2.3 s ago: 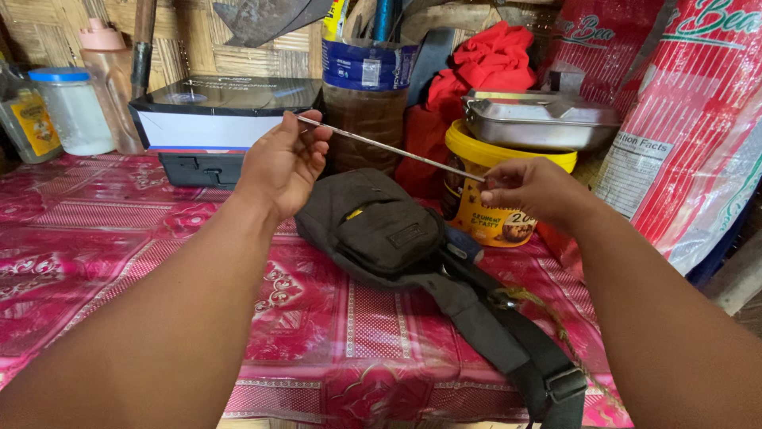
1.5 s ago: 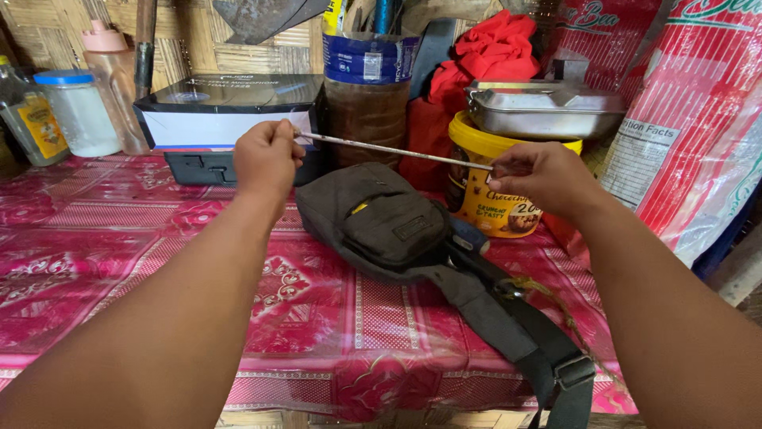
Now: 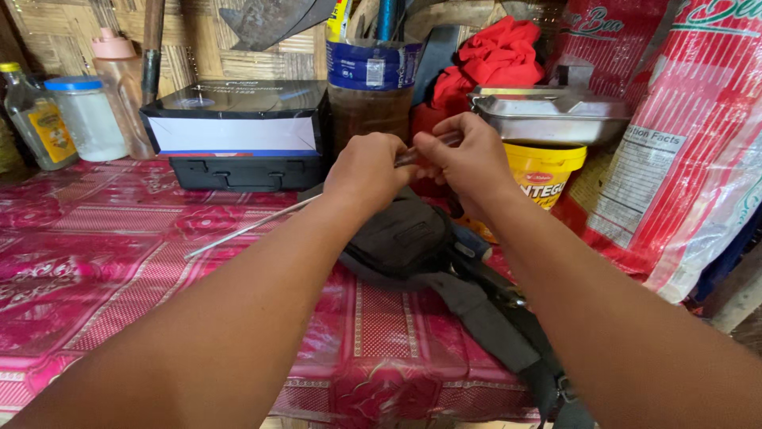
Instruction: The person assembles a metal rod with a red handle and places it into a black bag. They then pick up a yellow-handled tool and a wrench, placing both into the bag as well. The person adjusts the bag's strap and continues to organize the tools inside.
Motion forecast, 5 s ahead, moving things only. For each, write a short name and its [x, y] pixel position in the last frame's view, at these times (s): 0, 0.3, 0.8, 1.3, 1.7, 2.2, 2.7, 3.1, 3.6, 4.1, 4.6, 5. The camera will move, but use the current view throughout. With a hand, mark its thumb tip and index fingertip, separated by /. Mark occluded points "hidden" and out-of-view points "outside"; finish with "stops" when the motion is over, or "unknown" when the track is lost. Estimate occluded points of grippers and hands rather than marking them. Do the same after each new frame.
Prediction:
long screwdriver with red handle: [324, 194] [319, 196] [310, 183] [295, 178] [315, 194] [312, 199] [310, 200] [306, 202] [320, 191] [295, 208] [327, 165] [354, 160]
left hand: [419, 172]/[403, 161] [416, 174]/[402, 160] [411, 172]/[393, 163] [394, 174]/[381, 158] [400, 168]/[378, 179] [400, 175]/[381, 175] [404, 167]/[373, 181] [406, 164]/[379, 164] [401, 157]/[384, 166] [402, 172]/[376, 158] [389, 133]/[385, 138] [329, 69]/[330, 72]
right hand: [422, 138]/[434, 133] [456, 114]/[432, 132] [460, 118]/[443, 138] [454, 122]/[431, 145] [444, 115]/[431, 139] [449, 104]/[427, 135] [452, 117]/[423, 137] [433, 120]/[425, 134] [410, 138]/[412, 123] [398, 119]/[408, 136] [450, 92]/[416, 116] [353, 164]/[339, 173]

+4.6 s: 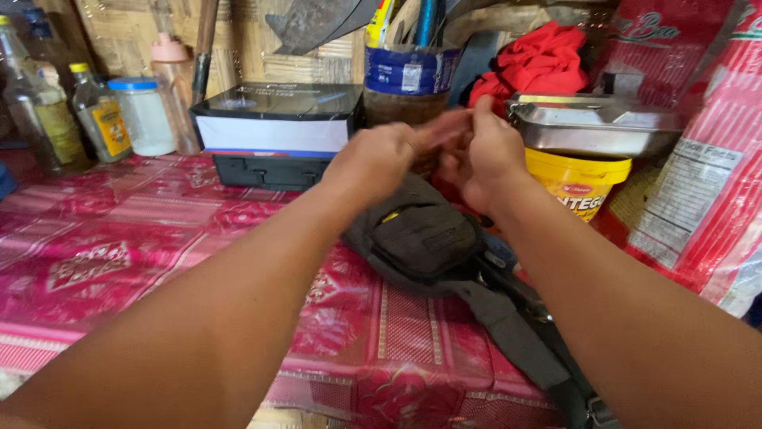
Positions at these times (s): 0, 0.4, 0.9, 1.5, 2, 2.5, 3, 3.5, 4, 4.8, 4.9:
long screwdriver with red handle: [357, 167] [384, 162] [424, 152] [467, 154] [459, 178] [396, 173] [423, 192] [467, 185] [483, 195] [486, 184] [486, 181]
left hand: [421, 137]/[416, 141] [365, 72]/[365, 75] [321, 96]/[320, 112] [390, 159]/[380, 173] [411, 198]/[401, 202] [352, 183]/[352, 171] [386, 187]/[372, 194] [392, 198]/[375, 207] [397, 193]/[400, 219] [384, 199]/[404, 199] [384, 190]/[400, 192]
right hand: [484, 98]/[448, 121] [383, 166]/[369, 175] [422, 158]/[420, 164] [431, 164]/[450, 160] [422, 197]/[427, 194] [492, 181]/[498, 185] [443, 198]/[455, 204] [460, 198]/[468, 196] [438, 208]/[461, 209] [455, 195]/[474, 198] [452, 193]/[471, 193]

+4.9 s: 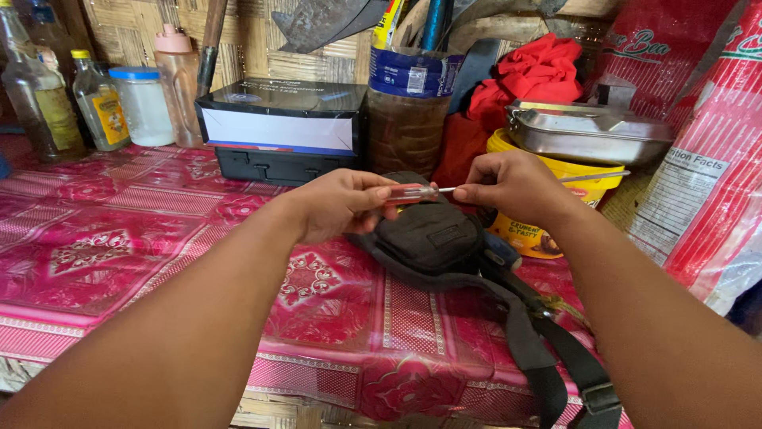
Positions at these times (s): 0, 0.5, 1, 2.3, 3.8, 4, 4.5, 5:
long screwdriver with red handle: [491, 186] [461, 183] [502, 181] [557, 176] [478, 193] [473, 190] [459, 199] [456, 188]
left hand: [392, 192]/[406, 195] [398, 185]/[389, 207] [399, 186]/[414, 184] [454, 190]/[430, 216] [344, 122]/[356, 163] [351, 132]/[347, 161] [350, 143]/[343, 168] [381, 180]/[372, 189]
right hand: [457, 197]/[475, 197] [441, 193]/[459, 185] [466, 193]/[481, 187] [487, 198]/[513, 190] [435, 186]/[453, 193] [423, 185]/[445, 188] [405, 189]/[431, 193] [403, 191]/[429, 191]

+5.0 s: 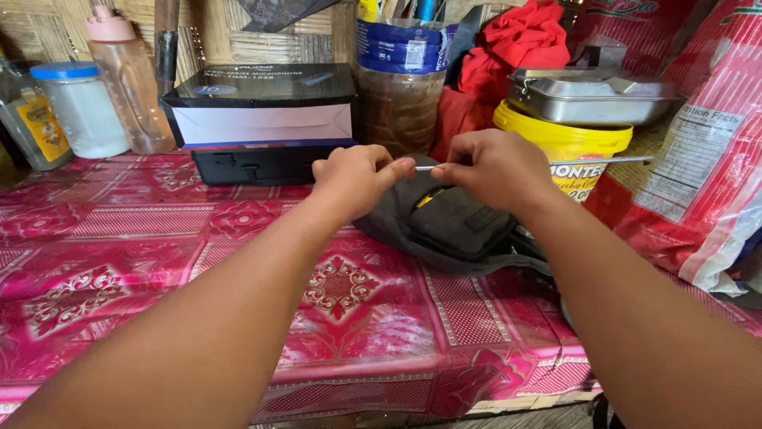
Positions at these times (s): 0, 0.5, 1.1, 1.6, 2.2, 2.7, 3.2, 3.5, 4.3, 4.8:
long screwdriver with red handle: [491, 166] [508, 166] [516, 167] [444, 188] [408, 174] [394, 174] [382, 167] [417, 171] [455, 167] [494, 169]
left hand: [409, 166]/[392, 176] [424, 172]/[430, 175] [438, 217]/[427, 183] [416, 197]/[390, 209] [450, 173]/[438, 173] [436, 174]/[420, 176] [418, 168]/[402, 171] [432, 177]/[421, 172] [409, 177]/[392, 157] [399, 177]/[397, 164]
right hand: [436, 175]/[461, 172] [466, 175]/[484, 180] [464, 180]/[477, 177] [537, 176]/[542, 188] [536, 127]/[528, 138] [515, 140]/[507, 142] [502, 161]/[507, 151] [451, 171]/[466, 173] [425, 170]/[431, 170] [434, 174]/[436, 171]

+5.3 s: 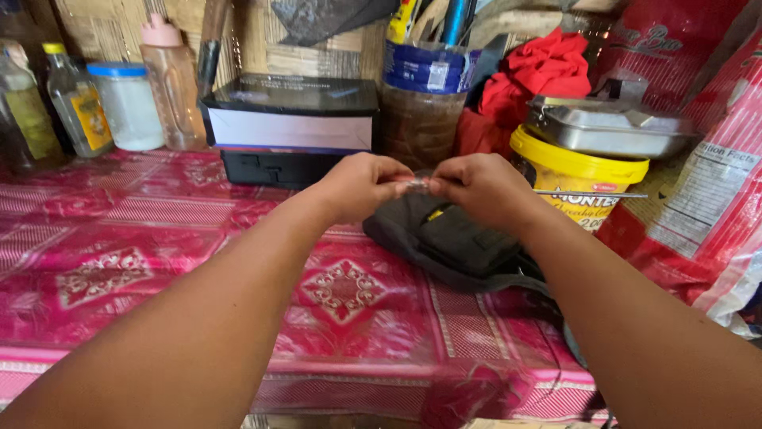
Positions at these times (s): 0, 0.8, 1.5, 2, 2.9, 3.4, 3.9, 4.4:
long screwdriver with red handle: [500, 191] [487, 167] [484, 174] [490, 173] [527, 186] [537, 178] [547, 175] [554, 175]
left hand: [407, 190]/[410, 178] [392, 182]/[394, 196] [391, 181]/[398, 186] [408, 189]/[393, 188] [454, 193]/[435, 208] [465, 179]/[454, 205] [464, 186]/[462, 198] [461, 184]/[474, 193]
right hand: [433, 189]/[434, 187] [419, 185]/[421, 179] [430, 179]/[416, 170] [426, 184]/[421, 174] [470, 184]/[462, 185] [487, 186]/[473, 179] [491, 184]/[479, 180] [494, 187]/[482, 180]

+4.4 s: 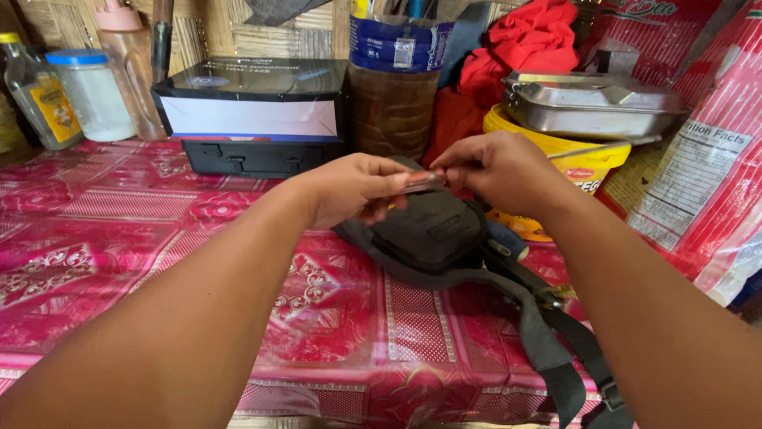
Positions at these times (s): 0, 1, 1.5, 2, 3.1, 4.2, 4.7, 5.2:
long screwdriver with red handle: [512, 163] [495, 157] [440, 150] [356, 174] [342, 175] [397, 116] [404, 125] [427, 161]
left hand: [410, 175]/[426, 185] [394, 148]/[385, 179] [349, 186]/[345, 171] [302, 178]/[289, 183] [316, 187]/[297, 187] [400, 143]/[407, 150] [429, 155]/[441, 125] [369, 163]/[347, 161]
right hand: [450, 178]/[438, 170] [424, 176]/[424, 166] [407, 162]/[422, 160] [448, 161]/[450, 164] [427, 146]/[465, 128] [443, 172]/[449, 153] [456, 175]/[466, 158] [493, 189]/[482, 169]

